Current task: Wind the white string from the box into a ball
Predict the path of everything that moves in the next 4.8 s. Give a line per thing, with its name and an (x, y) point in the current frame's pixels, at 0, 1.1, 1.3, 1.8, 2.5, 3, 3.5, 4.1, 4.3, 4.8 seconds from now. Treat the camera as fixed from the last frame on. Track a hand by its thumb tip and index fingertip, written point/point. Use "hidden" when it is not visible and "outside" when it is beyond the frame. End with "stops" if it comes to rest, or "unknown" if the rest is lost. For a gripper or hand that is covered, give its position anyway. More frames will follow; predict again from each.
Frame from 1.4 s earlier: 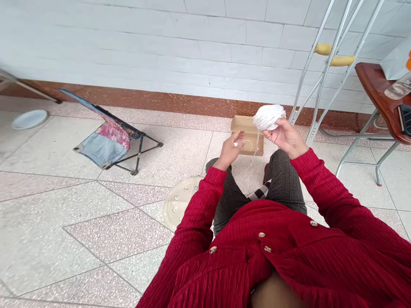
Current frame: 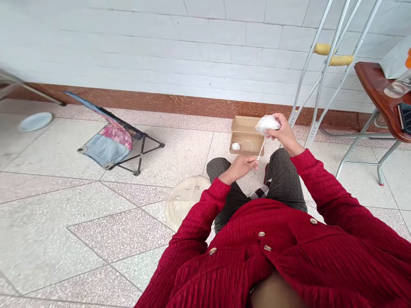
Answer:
large white string ball: (268, 125) (266, 125) (262, 141) (256, 157) (268, 143) (263, 146) (270, 145) (276, 125) (264, 130) (269, 120)
left hand: (258, 161)/(257, 170) (258, 158)/(258, 165) (250, 149)/(251, 154) (251, 146)/(249, 151) (234, 143)/(249, 148) (249, 146)/(257, 147) (248, 142)/(249, 145) (238, 135)/(237, 127) (254, 133)/(254, 123) (255, 152)/(257, 157)
right hand: (264, 133)/(267, 120) (263, 134)/(265, 118) (264, 150)/(257, 136) (262, 162)/(250, 146) (271, 142)/(264, 139) (267, 150)/(259, 139) (273, 146)/(265, 136) (279, 123)/(273, 120) (266, 129)/(261, 125) (273, 118)/(267, 116)

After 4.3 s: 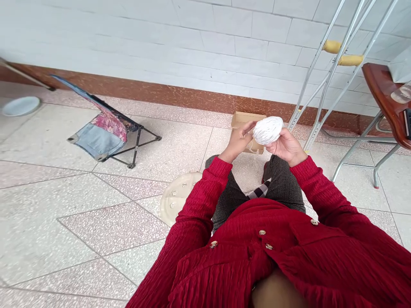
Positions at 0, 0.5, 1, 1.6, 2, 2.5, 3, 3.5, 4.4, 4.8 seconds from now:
large white string ball: (268, 130) (274, 120) (272, 120) (263, 150) (264, 135) (266, 138) (271, 135) (261, 137) (254, 146) (250, 144)
left hand: (258, 132)/(258, 122) (257, 151)/(258, 157) (256, 163)/(255, 171) (253, 146)/(253, 153) (259, 152)/(260, 159) (242, 146)/(244, 150) (236, 146)/(233, 141) (253, 144)/(249, 131) (255, 150)/(254, 134) (250, 147)/(249, 133)
right hand: (271, 129)/(266, 124) (279, 118)/(272, 115) (271, 126)/(273, 110) (267, 154)/(257, 143) (267, 136)/(264, 127) (269, 143)/(265, 135) (272, 140)/(271, 129) (254, 146)/(259, 128) (264, 139)/(258, 128) (264, 144)/(261, 142)

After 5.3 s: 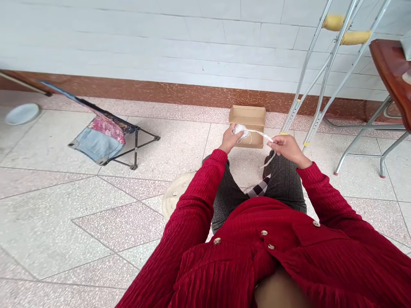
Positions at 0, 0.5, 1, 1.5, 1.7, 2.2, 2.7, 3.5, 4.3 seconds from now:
large white string ball: (241, 132) (245, 125) (258, 139) stops
left hand: (243, 132)/(240, 125) (248, 125)/(243, 119) (252, 133)/(254, 138) (259, 150)/(261, 139) (264, 137)/(262, 147) (248, 145)/(247, 155) (268, 141)/(267, 149) (248, 141)/(248, 150) (253, 149)/(251, 158)
right hand: (266, 144)/(272, 149) (254, 139)/(253, 142) (253, 138)/(254, 140) (266, 132)/(264, 135) (262, 136)/(260, 139) (275, 132)/(276, 138) (263, 138)/(261, 138) (274, 148)/(271, 148) (269, 137)/(270, 138)

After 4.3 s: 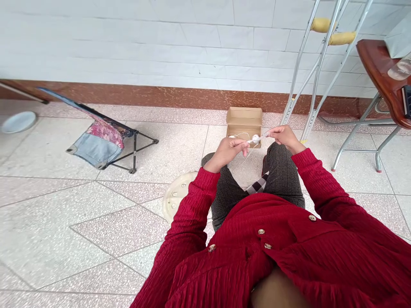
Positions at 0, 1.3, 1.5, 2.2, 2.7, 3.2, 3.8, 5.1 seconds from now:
small white string bundle: hidden (258, 140) (256, 148) (257, 131) (256, 145) (254, 150) (254, 136) (249, 140)
left hand: (249, 144)/(248, 153) (248, 148)/(249, 156) (248, 143)/(246, 152) (250, 141)/(250, 149) (246, 136)/(247, 142) (244, 135)/(247, 137) (247, 135)/(248, 139) (239, 129)/(240, 135)
right hand: (265, 134)/(265, 134) (267, 148)/(252, 139) (258, 162)/(248, 148) (256, 152)/(250, 131) (257, 159)/(247, 145) (261, 164)/(248, 154) (260, 160)/(245, 136) (247, 151)/(246, 147)

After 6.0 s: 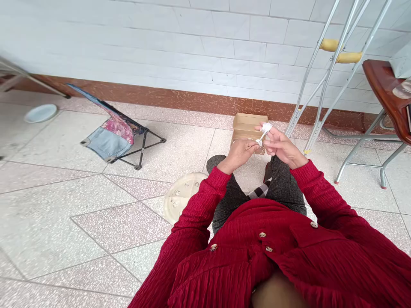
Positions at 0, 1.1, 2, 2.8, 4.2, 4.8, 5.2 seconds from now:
small white string bundle: (266, 127) (263, 136) (263, 137) (264, 142) (271, 152) (259, 143) (260, 144)
left hand: (259, 146)/(260, 151) (256, 135)/(257, 139) (262, 143)/(265, 133) (263, 146)/(265, 149) (274, 152)/(270, 157) (259, 142)/(260, 145) (260, 144)/(260, 150)
right hand: (264, 144)/(259, 124) (258, 154)/(255, 143) (263, 140)/(259, 144) (264, 145)/(259, 147) (264, 135)/(271, 144) (267, 139)/(266, 139) (262, 143)/(261, 145)

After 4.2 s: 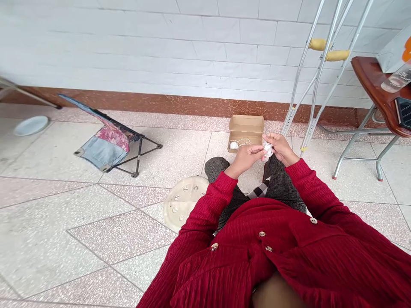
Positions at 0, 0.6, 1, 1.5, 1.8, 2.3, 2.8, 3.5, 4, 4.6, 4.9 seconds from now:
small white string bundle: (267, 151) (254, 142) (255, 143) (255, 144) (256, 147) (257, 148) (256, 143) (260, 141) stops
left hand: (269, 151)/(266, 156) (254, 142)/(256, 144) (255, 143)/(256, 149) (256, 145)/(257, 146) (257, 148)/(258, 148) (256, 149)/(258, 146) (256, 144)/(256, 149) (258, 142)/(258, 135) (252, 147)/(262, 137) (259, 142)/(260, 133) (261, 142)/(262, 136)
right hand: (259, 134)/(267, 142) (262, 138)/(261, 138) (257, 142)/(256, 144) (260, 141)/(254, 139) (257, 144)/(252, 133) (259, 144)/(256, 141) (253, 151)/(251, 146) (256, 144)/(256, 143) (259, 144)/(258, 143) (257, 142)/(258, 141) (257, 144)/(256, 137)

